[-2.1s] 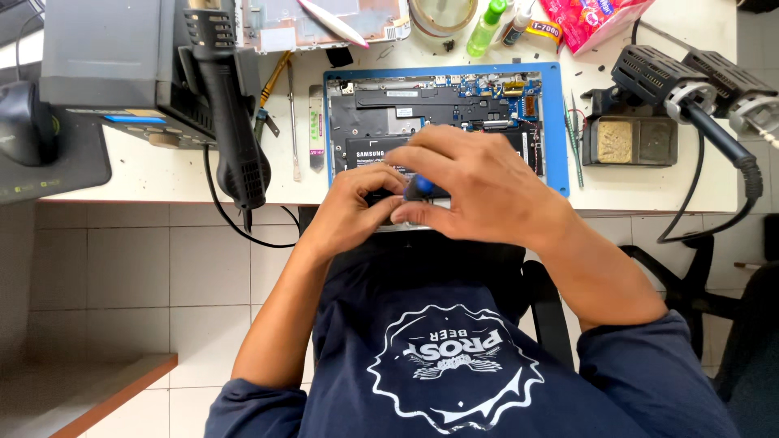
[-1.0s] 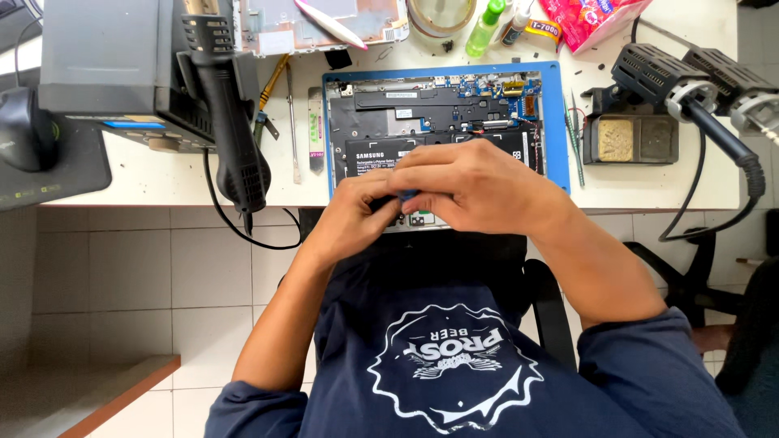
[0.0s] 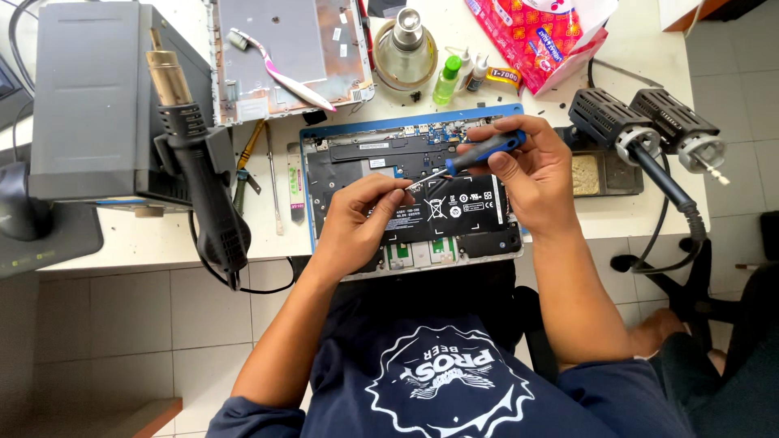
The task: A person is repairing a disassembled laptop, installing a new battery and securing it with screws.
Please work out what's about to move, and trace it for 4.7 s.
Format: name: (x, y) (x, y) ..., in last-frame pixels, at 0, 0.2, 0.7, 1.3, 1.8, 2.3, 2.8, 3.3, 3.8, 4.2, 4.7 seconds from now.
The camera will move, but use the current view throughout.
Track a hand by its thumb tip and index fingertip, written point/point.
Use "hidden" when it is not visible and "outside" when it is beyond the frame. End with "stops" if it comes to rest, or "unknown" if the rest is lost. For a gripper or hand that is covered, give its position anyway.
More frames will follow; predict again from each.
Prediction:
blue and black handled screwdriver: (470, 158) (470, 154) (468, 156) (487, 143) (497, 143) (438, 153) (402, 151) (535, 167) (532, 164) (534, 173) (535, 184)
left hand: (398, 191)/(413, 184) (400, 189)/(414, 181) (397, 188)/(412, 180) (407, 176)/(420, 173) (407, 167)/(414, 176) (364, 150)/(376, 152) (336, 183)/(341, 171) (463, 213)/(465, 195) (468, 189)/(468, 176) (466, 183)/(466, 171) (466, 146)/(455, 129)
right hand: (495, 152)/(500, 128) (496, 149)/(501, 124) (490, 160)/(498, 130) (510, 141)/(515, 118) (520, 140)/(515, 129) (446, 165)/(448, 139) (423, 159)/(414, 145) (530, 186)/(543, 172) (519, 183)/(532, 167) (485, 161)/(486, 158) (488, 134)/(482, 130)

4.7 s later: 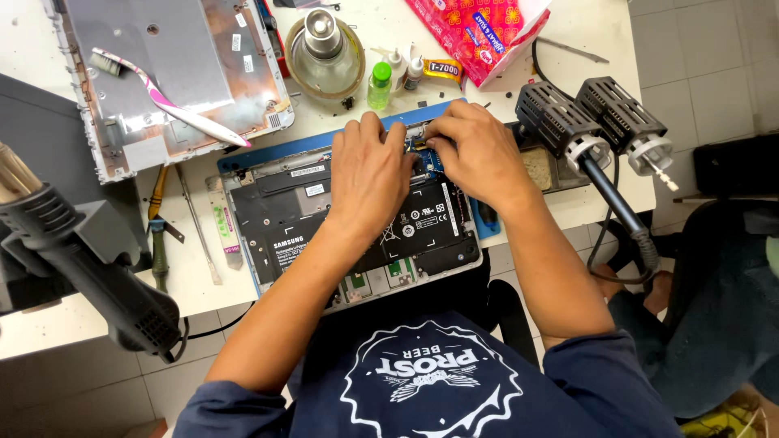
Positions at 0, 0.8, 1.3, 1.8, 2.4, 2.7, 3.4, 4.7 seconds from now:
left hand: (410, 157)/(396, 141) (403, 146)/(400, 146) (404, 145)/(401, 144) (412, 151)/(410, 144) (411, 142)/(409, 148) (411, 143)/(409, 146) (411, 148)/(408, 151) (415, 165)/(413, 159)
right hand: (432, 140)/(426, 136) (429, 135)/(425, 135) (427, 136)/(426, 138) (429, 135)/(425, 138) (435, 138)/(429, 136) (434, 136)/(429, 137) (434, 143)/(432, 144) (433, 162)/(429, 155)

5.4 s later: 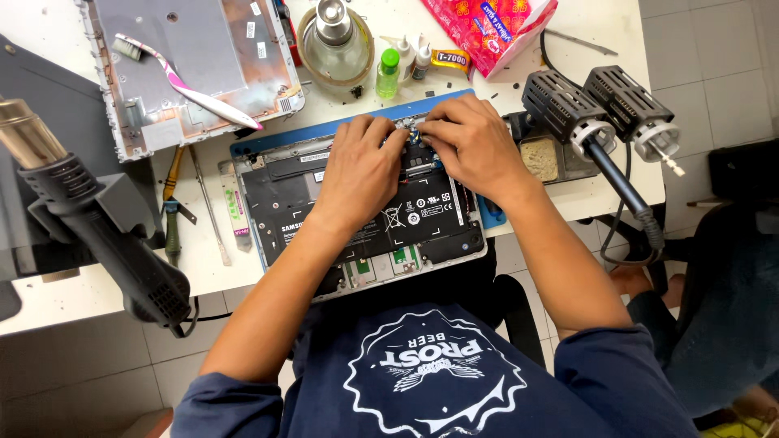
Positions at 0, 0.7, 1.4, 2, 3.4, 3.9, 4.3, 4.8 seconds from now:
left hand: (394, 151)/(405, 134) (394, 159)/(400, 150) (394, 158)/(412, 143) (391, 158)/(413, 143) (388, 156)/(399, 139) stops

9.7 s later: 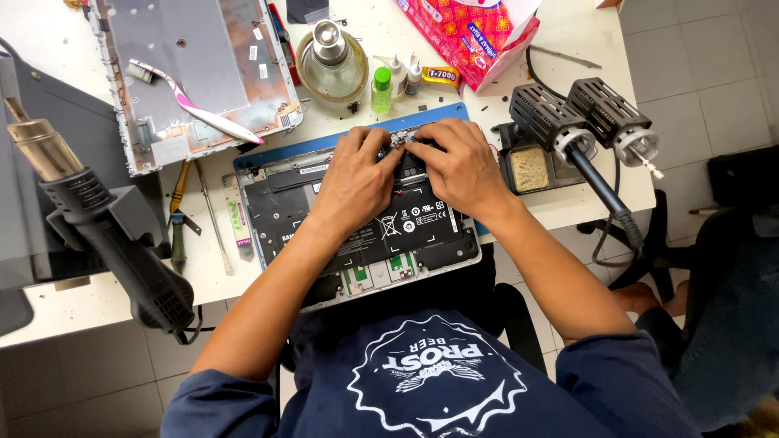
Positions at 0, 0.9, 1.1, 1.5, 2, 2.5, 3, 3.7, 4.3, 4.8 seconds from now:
left hand: (389, 164)/(401, 152) (367, 158)/(378, 146) (360, 159)/(372, 143) (366, 166)/(377, 148) (369, 167)/(385, 151) (369, 164)/(385, 155) (371, 160)/(384, 155) (369, 172)/(386, 155) (353, 176)/(381, 154) (318, 197)/(330, 174)
right hand: (428, 149)/(411, 147) (419, 143)/(410, 137) (405, 142)/(403, 141) (394, 143)/(397, 141) (395, 146)/(398, 143) (394, 145)/(398, 143) (394, 146)/(399, 143) (426, 132)/(412, 132) (418, 156)/(395, 157) (416, 155)/(389, 154)

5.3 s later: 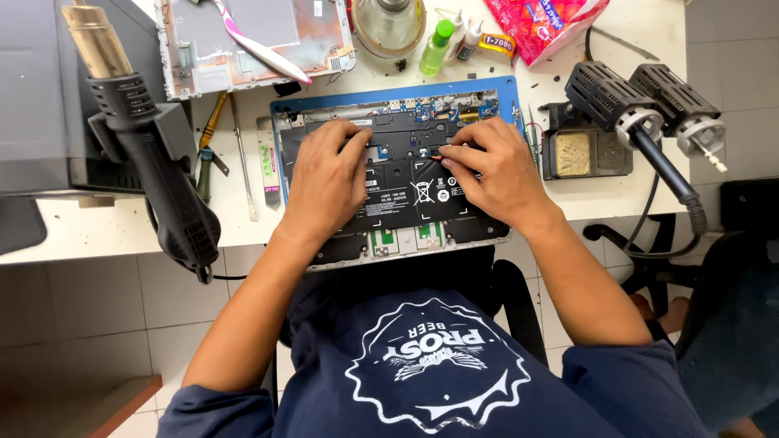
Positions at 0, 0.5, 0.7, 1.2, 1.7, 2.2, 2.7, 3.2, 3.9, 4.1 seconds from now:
left hand: (360, 153)/(370, 134) (296, 147)/(301, 107) (288, 160)/(273, 115) (340, 147)/(333, 159) (423, 163)/(423, 152) (422, 171)/(426, 161) (424, 173)/(424, 161) (424, 173)/(425, 163) (418, 169)/(421, 162) (415, 172)/(419, 163)
right hand: (446, 160)/(443, 156) (444, 166)/(439, 157) (439, 196)/(438, 139) (458, 161)/(457, 139) (471, 145)/(467, 143) (443, 159)/(440, 156) (440, 162)/(437, 158) (441, 164)/(434, 155) (446, 160)/(435, 156) (453, 161)/(436, 155)

